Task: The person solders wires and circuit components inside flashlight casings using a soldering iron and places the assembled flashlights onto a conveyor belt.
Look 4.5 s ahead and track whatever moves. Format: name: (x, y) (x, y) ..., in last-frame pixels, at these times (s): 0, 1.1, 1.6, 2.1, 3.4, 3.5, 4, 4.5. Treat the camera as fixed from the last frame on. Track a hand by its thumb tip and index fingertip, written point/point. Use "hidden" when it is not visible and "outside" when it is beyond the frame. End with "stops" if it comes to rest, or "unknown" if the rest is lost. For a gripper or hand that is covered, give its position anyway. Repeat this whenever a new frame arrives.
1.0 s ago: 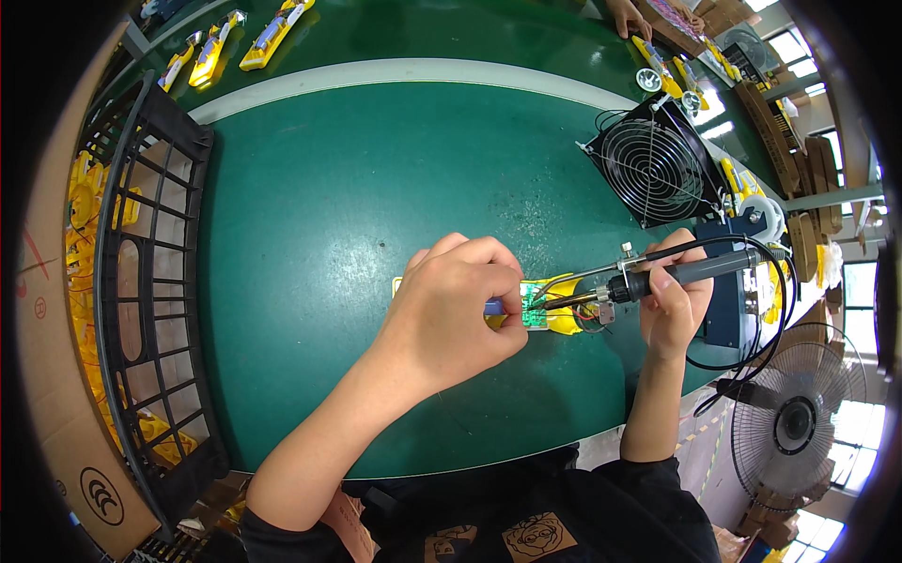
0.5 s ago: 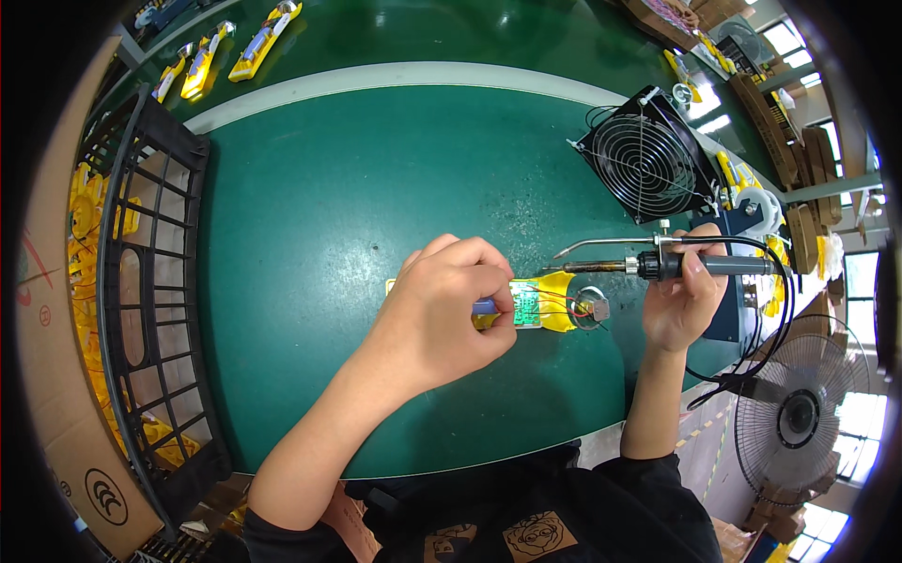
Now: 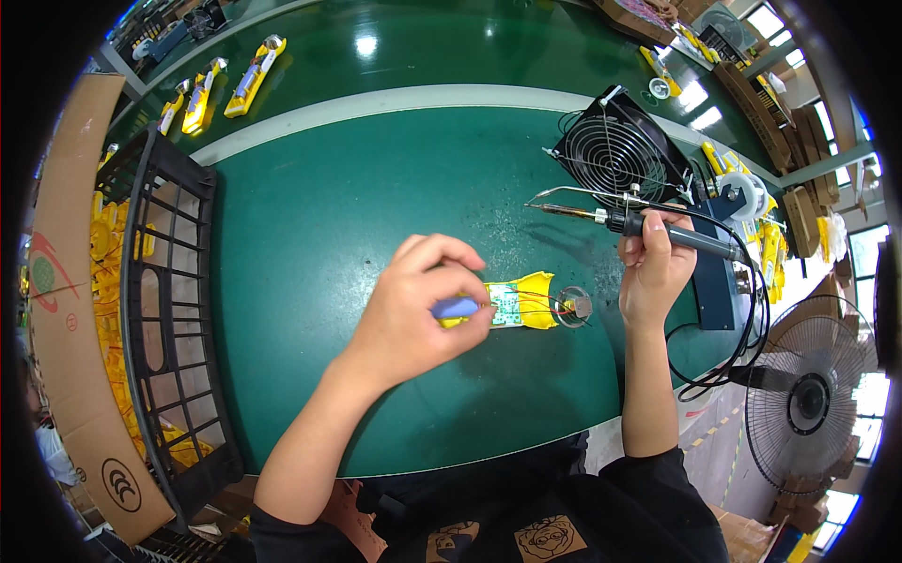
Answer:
soldering iron with solder feeder: (645, 225) (638, 218) (638, 257) (618, 280) (626, 275) (629, 273) (632, 221) (607, 224)
left hand: (474, 299)/(471, 293) (401, 235)/(400, 218) (467, 323)/(465, 317) (469, 326)/(467, 321) (473, 325)/(468, 323) (473, 326)/(469, 324) (466, 318)/(464, 313) (435, 324)/(442, 283)
right hand: (654, 216)/(650, 219) (653, 206)/(650, 211) (659, 241)/(656, 240) (628, 273)/(629, 263) (638, 266)/(638, 254) (644, 262)/(643, 251) (649, 215)/(646, 212) (593, 217)/(595, 219)

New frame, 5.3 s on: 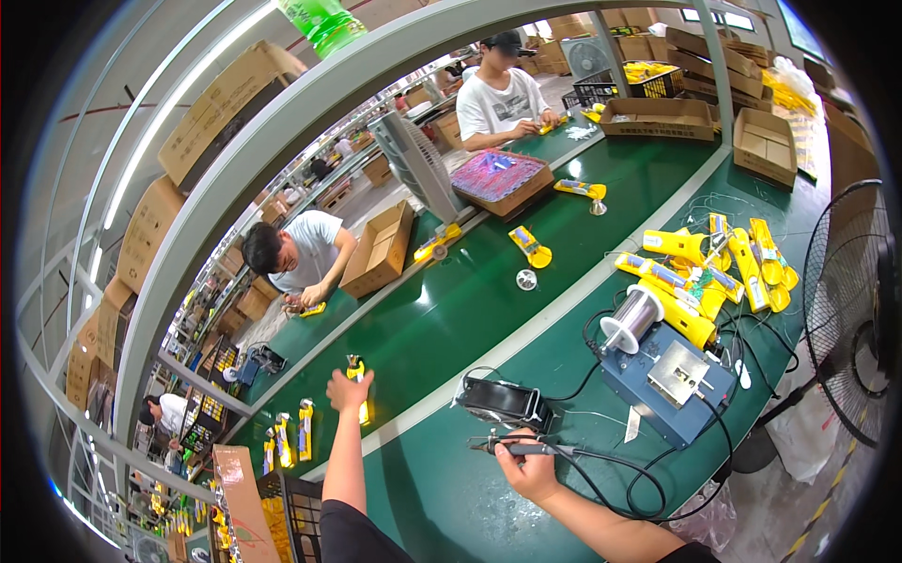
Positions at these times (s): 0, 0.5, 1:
yellow flashlight casing with dangling reflector: (530, 246) (524, 249) (498, 261)
left hand: (371, 373)/(339, 372) (531, 256)/(515, 261) (476, 283)/(469, 281)
right hand: (498, 449)/(503, 445) (490, 456)/(495, 450) (481, 457)/(488, 450)

